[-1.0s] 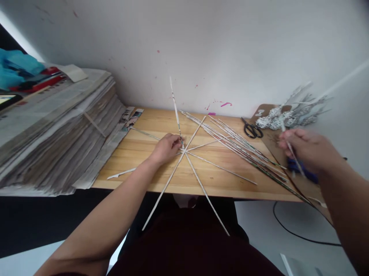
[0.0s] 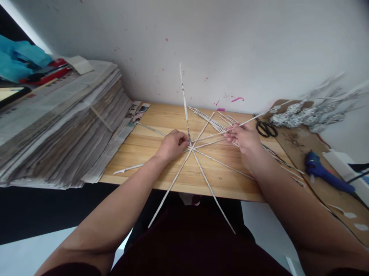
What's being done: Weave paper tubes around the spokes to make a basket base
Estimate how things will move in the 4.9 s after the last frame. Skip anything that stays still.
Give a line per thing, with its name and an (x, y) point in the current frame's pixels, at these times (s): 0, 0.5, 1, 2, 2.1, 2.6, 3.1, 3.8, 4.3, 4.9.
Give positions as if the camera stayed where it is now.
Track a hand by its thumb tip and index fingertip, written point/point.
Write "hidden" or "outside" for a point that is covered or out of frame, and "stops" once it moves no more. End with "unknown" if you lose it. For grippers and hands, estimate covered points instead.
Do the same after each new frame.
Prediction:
long rolled paper tube: (243, 124) (239, 127) (237, 129) (234, 131) stops
left hand: (187, 143)/(187, 143) (188, 143)/(186, 146) (187, 144)/(185, 147) (186, 148)/(187, 147) (186, 151)/(188, 148) (187, 147)/(187, 149) (185, 148)/(185, 150) (184, 149)/(183, 150) (187, 151)/(188, 152) (186, 151)/(190, 150)
right hand: (230, 122)/(233, 126) (201, 140)/(206, 145) (189, 143)/(190, 145) stops

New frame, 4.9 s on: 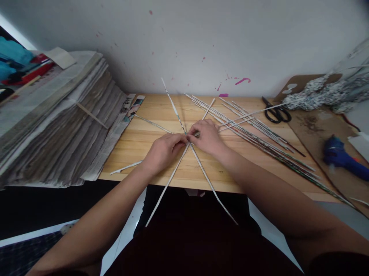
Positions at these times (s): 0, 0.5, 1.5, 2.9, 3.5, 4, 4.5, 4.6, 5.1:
long rolled paper tube: (238, 119) (239, 119) (237, 119) (255, 133) (252, 129) stops

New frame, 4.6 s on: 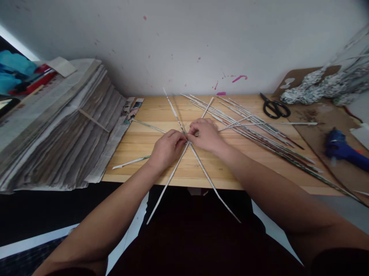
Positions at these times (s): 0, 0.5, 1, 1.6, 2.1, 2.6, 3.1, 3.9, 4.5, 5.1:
long rolled paper tube: (253, 125) (252, 124) (248, 123) (240, 122) stops
blue hot glue gun: (344, 150) (344, 150) (344, 150) (344, 154) outside (296, 147) (215, 143) (212, 141) stops
left hand: (183, 140)/(186, 141) (186, 144)/(189, 143) (185, 149)/(190, 146) (182, 151)/(187, 146) (184, 150)/(189, 145) (186, 142)/(189, 143) (185, 139)/(189, 140) stops
right hand: (187, 135)/(190, 137) (187, 136)/(190, 137) (189, 135)/(192, 133) outside/(362, 157) outside unknown

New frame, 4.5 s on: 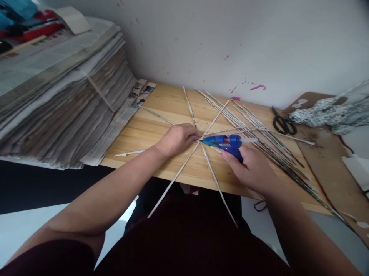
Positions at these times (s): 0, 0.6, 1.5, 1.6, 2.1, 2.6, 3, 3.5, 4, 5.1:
blue hot glue gun: (227, 143) (225, 143) (228, 146) (228, 146) (233, 148) (231, 148) (235, 149) (231, 149) stops
left hand: (197, 136)/(200, 138) (197, 135)/(201, 137) (198, 139)/(200, 141) (199, 139)/(200, 141) (199, 140)/(204, 138) (193, 141)/(206, 131) (194, 143)/(207, 133) (193, 144)/(207, 133) (193, 144)/(206, 134) (193, 144)/(205, 136)
right hand: (223, 152)/(235, 161) (221, 151)/(234, 161) (224, 155)/(232, 163) (224, 155)/(232, 163) (229, 157)/(234, 165) (225, 157)/(235, 167) (228, 158)/(242, 171) (227, 158)/(237, 168) (224, 157)/(232, 165) (226, 156)/(230, 162)

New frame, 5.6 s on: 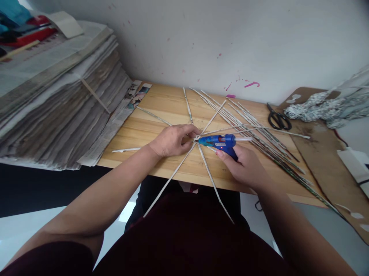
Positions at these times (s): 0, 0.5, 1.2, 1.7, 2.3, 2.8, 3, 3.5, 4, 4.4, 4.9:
right hand: (219, 152)/(225, 158) (220, 151)/(229, 159) (219, 152)/(226, 159) (219, 153)/(231, 163) stops

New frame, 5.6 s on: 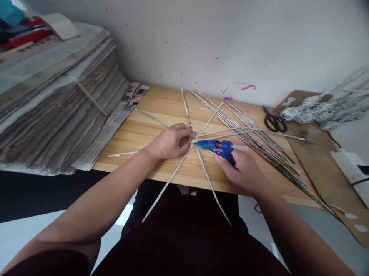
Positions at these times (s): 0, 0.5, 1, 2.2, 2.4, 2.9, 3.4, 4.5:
blue hot glue gun: (219, 147) (217, 145) (219, 148) (221, 147) (218, 147) (219, 145) (217, 147) (203, 159)
left hand: (187, 144)/(195, 139) (187, 143)/(198, 134) stops
right hand: (217, 156)/(230, 166) (215, 154)/(228, 165) (216, 157)/(230, 167) (218, 156)/(232, 167) (217, 156)/(229, 166) (215, 155)/(228, 165) (215, 157)/(224, 164) (213, 168)/(212, 164)

